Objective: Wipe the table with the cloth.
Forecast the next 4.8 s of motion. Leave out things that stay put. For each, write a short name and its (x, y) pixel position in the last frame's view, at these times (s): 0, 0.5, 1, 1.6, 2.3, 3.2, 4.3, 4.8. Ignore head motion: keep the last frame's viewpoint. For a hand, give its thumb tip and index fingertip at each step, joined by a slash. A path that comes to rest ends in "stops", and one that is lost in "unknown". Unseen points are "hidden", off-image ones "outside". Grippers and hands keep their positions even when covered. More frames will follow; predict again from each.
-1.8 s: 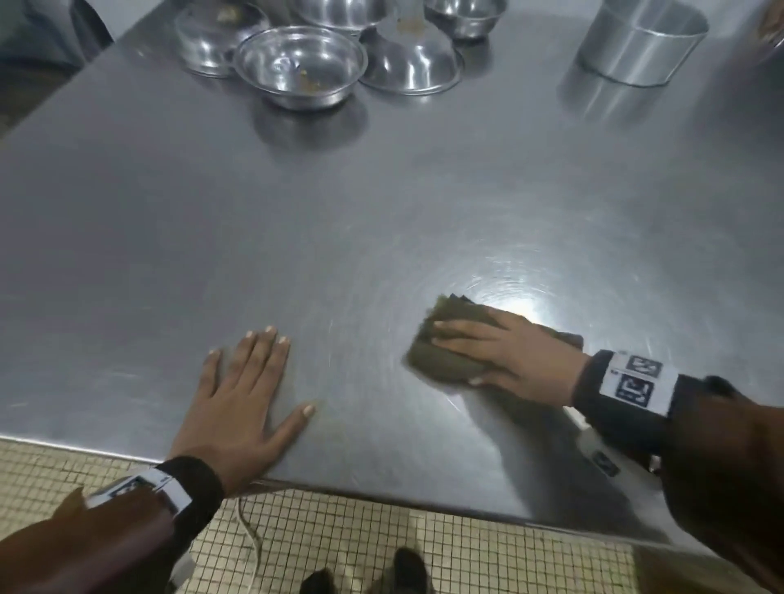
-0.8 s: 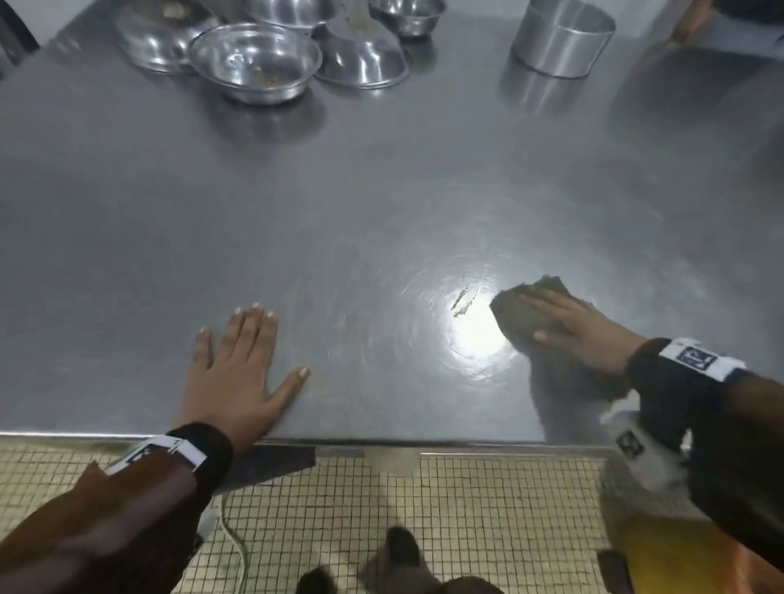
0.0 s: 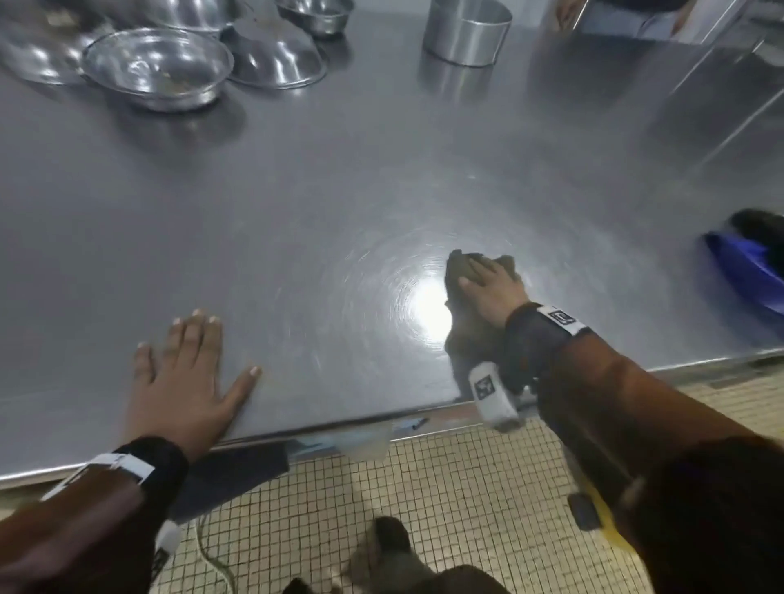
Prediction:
olive green cloth: (477, 291) (559, 352) (475, 361) (363, 367) (339, 336) (258, 363) (146, 384) (380, 340)
left hand: (250, 367)/(213, 317) (252, 370)/(214, 318) (251, 370)/(213, 318) (251, 363)/(211, 314) (78, 365)/(53, 316) outside outside outside
right hand: (455, 281)/(461, 258) (542, 352)/(541, 325) (470, 382)/(458, 335) (351, 384)/(343, 343) (315, 329)/(338, 302) (224, 372)/(247, 334) (87, 418)/(115, 360) (361, 346)/(368, 308)

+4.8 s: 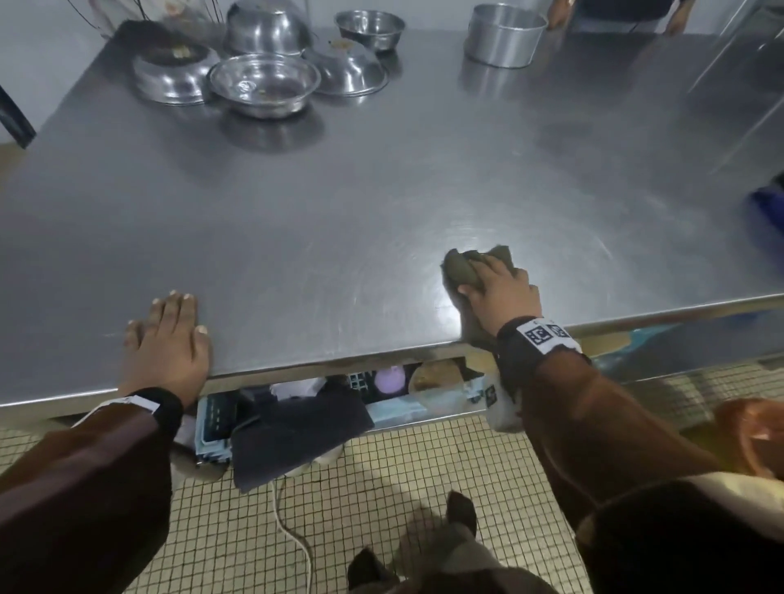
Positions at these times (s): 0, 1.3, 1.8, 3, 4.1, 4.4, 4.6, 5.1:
olive green cloth: (478, 279) (490, 352) (457, 351) (537, 299) (541, 316) (418, 298) (459, 291) (514, 325)
left hand: (197, 327)/(184, 297) (316, 324)/(317, 288) (320, 324)/(318, 286) stops
right hand: (464, 283)/(465, 255) (503, 329)/(554, 357) (471, 324)/(506, 353) (524, 290)/(538, 273) (521, 313)/(554, 294) (377, 314)/(390, 274) (437, 296)/(441, 261) (498, 330)/(504, 301)

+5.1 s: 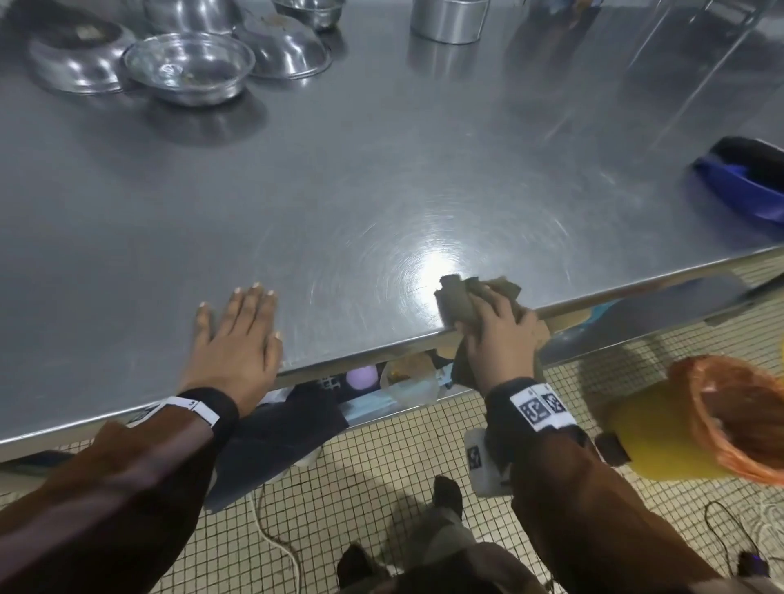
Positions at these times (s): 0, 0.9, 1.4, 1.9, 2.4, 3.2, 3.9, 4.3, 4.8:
olive green cloth: (478, 314) (406, 320) (394, 305) (453, 391) (406, 334) (396, 346) (541, 304) (540, 303) (579, 294)
left hand: (275, 334)/(271, 290) (275, 333)/(269, 290) (275, 333)/(269, 292) (276, 333)/(270, 290) (275, 334)/(270, 292) (275, 335)/(271, 292) (277, 330)/(270, 290) (450, 282)/(441, 243) (508, 287)/(501, 254)
right hand: (463, 320)/(466, 290) (378, 352)/(373, 303) (364, 326)/(353, 283) (458, 364)/(466, 354) (386, 307)/(459, 343) (399, 304)/(444, 349) (546, 268)/(576, 323) (556, 270)/(581, 319) (594, 260)/(618, 310)

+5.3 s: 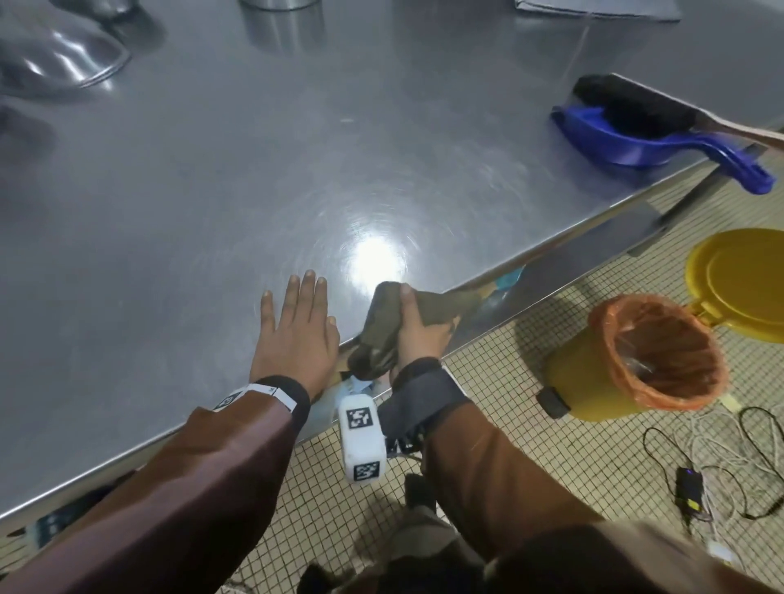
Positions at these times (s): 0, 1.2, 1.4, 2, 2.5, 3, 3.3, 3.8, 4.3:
olive green cloth: (402, 316) (469, 275) (514, 253) (581, 215) (575, 219) (599, 216) (599, 203) (572, 186) (571, 179)
left hand: (328, 312)/(319, 273) (330, 316)/(315, 276) (329, 316)/(311, 281) (337, 310)/(311, 279) (479, 243)/(463, 210) (484, 247)/(456, 217) (473, 240)/(443, 214) (465, 237)/(434, 211) (470, 235)/(435, 211)
right hand: (405, 271)/(448, 312) (476, 240)/(508, 281) (521, 224)/(551, 260) (583, 192)/(614, 224) (580, 196)/(612, 226) (599, 197)/(635, 204) (580, 201)/(616, 181) (548, 197)/(552, 156) (551, 193)/(542, 152)

